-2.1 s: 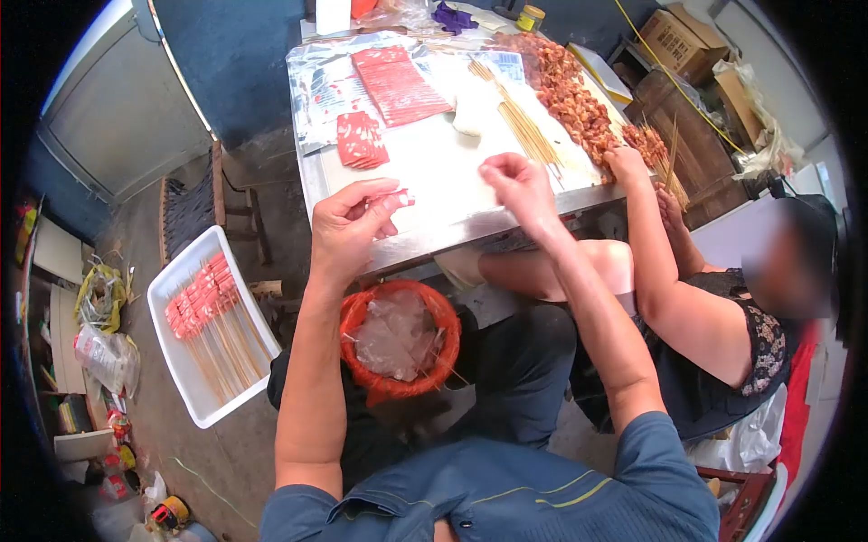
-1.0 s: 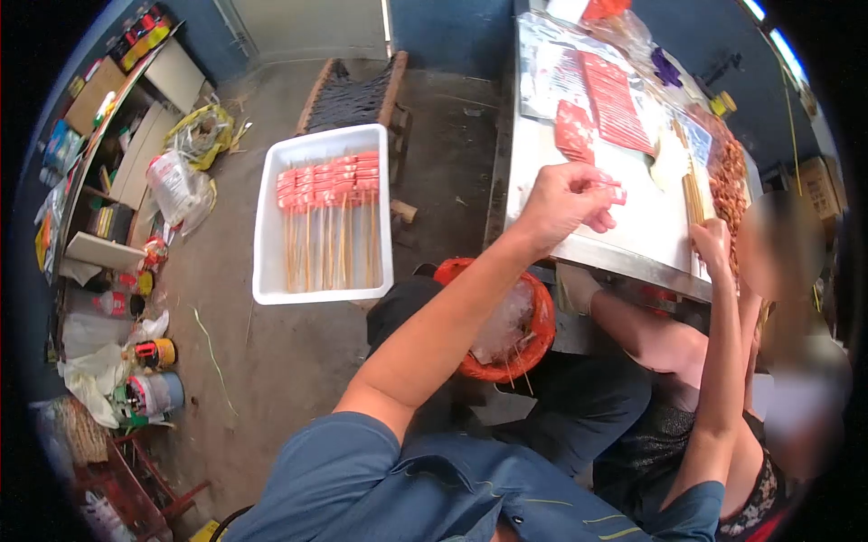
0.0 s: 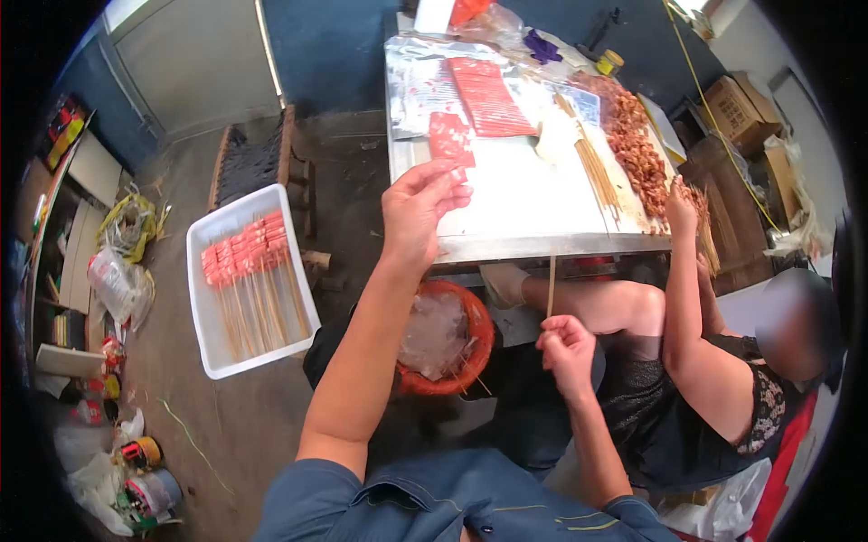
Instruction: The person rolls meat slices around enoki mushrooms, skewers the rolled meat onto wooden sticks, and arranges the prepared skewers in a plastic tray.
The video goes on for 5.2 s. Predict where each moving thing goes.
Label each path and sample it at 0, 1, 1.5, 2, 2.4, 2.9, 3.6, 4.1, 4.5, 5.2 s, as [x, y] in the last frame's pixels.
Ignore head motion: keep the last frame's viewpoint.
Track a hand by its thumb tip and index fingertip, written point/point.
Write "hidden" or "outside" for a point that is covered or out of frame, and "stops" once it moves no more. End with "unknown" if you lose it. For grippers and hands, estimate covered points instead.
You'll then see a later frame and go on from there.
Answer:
rolled pink meat pieces: [454, 173] [456, 171] [469, 183] [505, 217] [516, 210] [533, 192] hidden hidden hidden [529, 190]
wooden skewer: [552, 282] [474, 266] [480, 273] [503, 258] [520, 236] [539, 226] stops
pink marbled meat slice: hidden hidden hidden hidden hidden hidden [441, 133] [427, 134] [427, 141] [471, 205]
left hand: [452, 175]/[453, 164] [447, 172]/[447, 160] [466, 182]/[468, 173] [504, 215]/[509, 208] [521, 214]/[527, 203] [476, 186]/[475, 169] [364, 155]/[358, 144] [378, 155]/[373, 145] [377, 154]/[368, 145] [387, 158]/[384, 150]
right hand: [545, 333]/[543, 326] [500, 358]/[496, 355] [500, 366]/[495, 363] [507, 340]/[501, 337] [526, 302]/[519, 297] [549, 266]/[542, 266] [454, 158]/[462, 149] [448, 145]/[447, 145] [468, 151]/[469, 147] [537, 180]/[540, 178]

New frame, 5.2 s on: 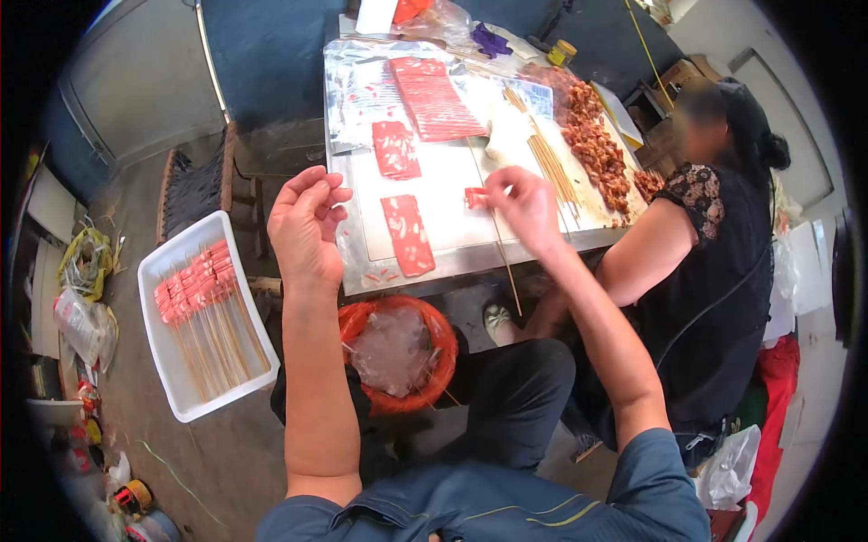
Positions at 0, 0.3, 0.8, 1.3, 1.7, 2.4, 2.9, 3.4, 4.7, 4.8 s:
small bunch of enoki mushrooms: hidden hidden [523, 132] [524, 132] [528, 138] [414, 191] [422, 204] [367, 186] [393, 195] [355, 185]
small tuft of enoki mushrooms: hidden hidden hidden hidden hidden hidden [445, 217] [518, 180] hidden hidden
left hand: [321, 182]/[318, 172] [325, 181]/[323, 168] [330, 180]/[330, 167] [333, 180]/[333, 167] [352, 178]/[353, 167] [420, 200]/[424, 204] [428, 205]/[433, 207] [370, 177]/[373, 182] [389, 182]/[393, 185] [356, 176]/[351, 170]
right hand: [488, 186]/[492, 184] [526, 135]/[529, 143] [512, 132]/[522, 135] [526, 129]/[525, 129] [535, 127]/[528, 122] [427, 210]/[436, 210] [443, 217]/[443, 220] [516, 173]/[518, 180] [440, 217]/[441, 212] [453, 215]/[452, 209]

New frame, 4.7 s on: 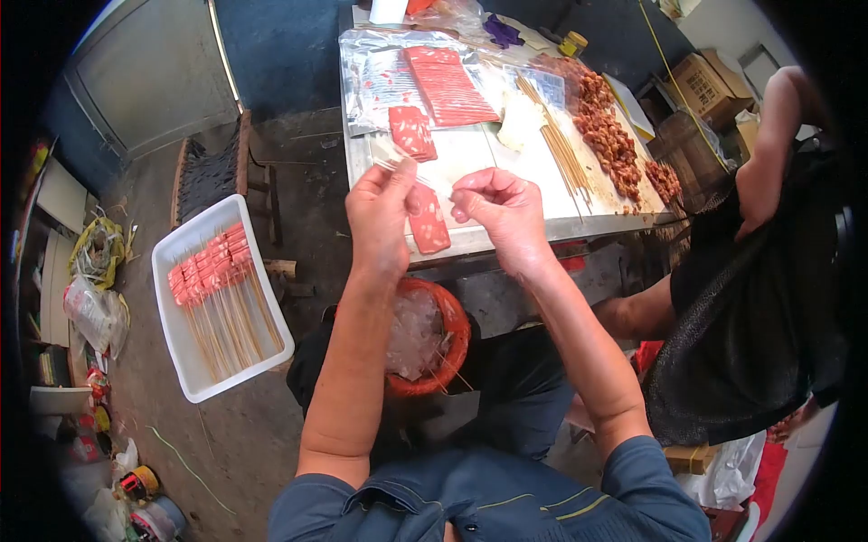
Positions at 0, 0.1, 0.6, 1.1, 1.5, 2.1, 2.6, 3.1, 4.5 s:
small bunch of enoki mushrooms: [411, 172] [374, 162] [467, 210] [455, 193] [482, 207] [475, 228] [481, 214] hidden [480, 213]
left hand: [407, 160]/[410, 163] [375, 153]/[371, 148] [460, 218]/[462, 208] [456, 202]/[456, 198] [456, 195]/[459, 194] [472, 226]/[469, 227] [476, 213]/[479, 209] [481, 218]/[490, 212] [461, 197]/[463, 198]
right hand: [456, 193]/[457, 189] [469, 192]/[468, 186] [475, 213]/[471, 212] [465, 200]/[464, 198] [471, 204]/[477, 195] [483, 238]/[483, 228] [492, 215]/[489, 218] [489, 212]/[485, 203] [483, 213]/[483, 199]

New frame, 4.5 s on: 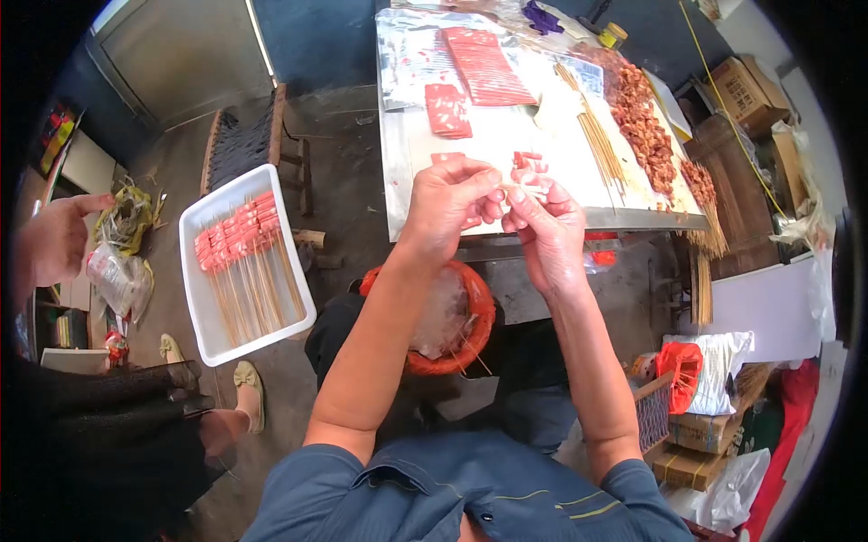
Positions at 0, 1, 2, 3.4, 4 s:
pink marbled meat slice: [448, 160] [448, 160] [448, 160] [454, 184] [450, 196]
left hand: [494, 174]/[497, 175] [501, 198]/[506, 192] [510, 198]/[507, 206] [459, 201]/[458, 196] [450, 219]/[445, 216]
right hand: [516, 192]/[517, 178] [511, 207]/[509, 196] [510, 211]/[508, 204] [472, 206]/[481, 210] [465, 243]/[468, 233]

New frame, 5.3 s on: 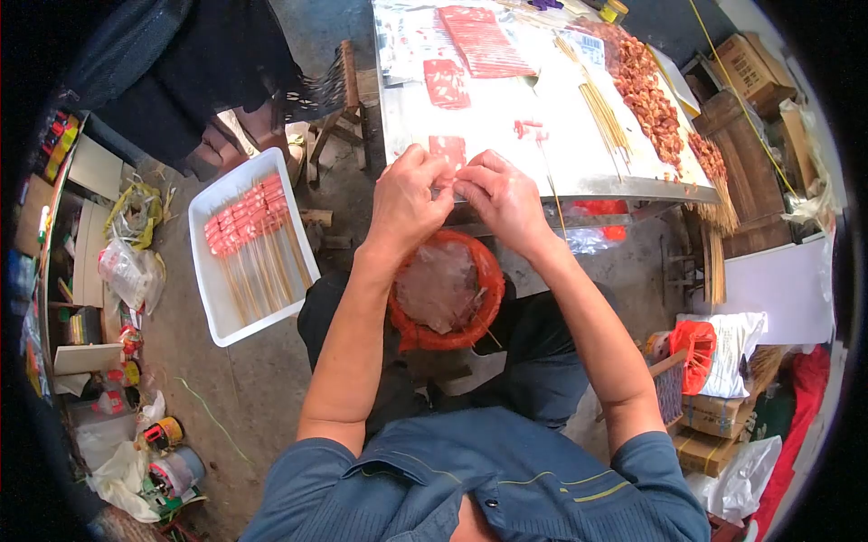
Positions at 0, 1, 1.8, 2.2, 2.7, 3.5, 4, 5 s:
rolled pink meat pieces: [530, 130] [530, 130] [530, 130] [530, 130] [530, 130] [528, 129] [493, 199] [482, 224]
wooden skewer: [547, 165] [547, 165] [547, 165] [547, 165] [547, 165] [530, 129] [496, 203] [489, 234]
pink marbled meat slice: [449, 157] [447, 145] [446, 149] [446, 137] [466, 154] [453, 118] [438, 112] [455, 119]
left hand: [447, 185]/[446, 177] [450, 163]/[448, 156] [446, 154]/[444, 151] [443, 136]/[440, 128] [462, 169]/[469, 145] [450, 126]/[449, 111] [443, 112]/[438, 108] [455, 131]/[458, 116]
right hand: [462, 187]/[464, 178] [464, 167]/[462, 158] [459, 146]/[456, 143] [455, 148]/[453, 136] [473, 159]/[473, 153] [539, 143]/[544, 147] [509, 216]/[517, 220] [493, 244]/[498, 245]

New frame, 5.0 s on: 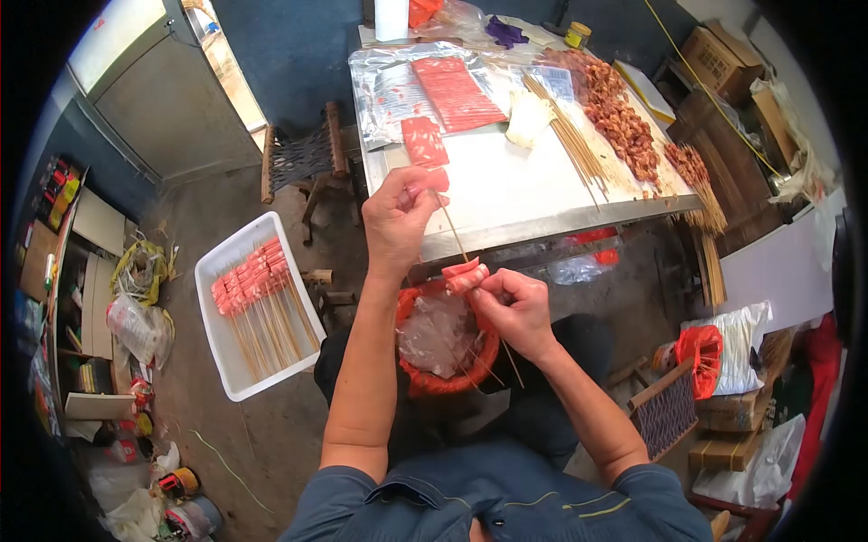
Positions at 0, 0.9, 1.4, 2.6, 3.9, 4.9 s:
rolled pink meat pieces: [465, 276] [501, 213] [504, 187] hidden [502, 195] [502, 195]
wooden skewer: [476, 282] [515, 252] [510, 163] hidden hidden [515, 235]
pink marbled meat slice: [430, 182] [498, 198] [500, 176] hidden hidden [496, 184]
left hand: [432, 192]/[434, 178] [441, 191]/[446, 183] [366, 182]/[365, 174] [373, 186]/[374, 179] [364, 190]/[364, 184] [291, 299]/[281, 301]
right hand: [478, 292]/[483, 292] [508, 229]/[509, 236] [506, 184]/[510, 183] [424, 132]/[432, 128] [419, 188]/[417, 175] [428, 240]/[424, 234]

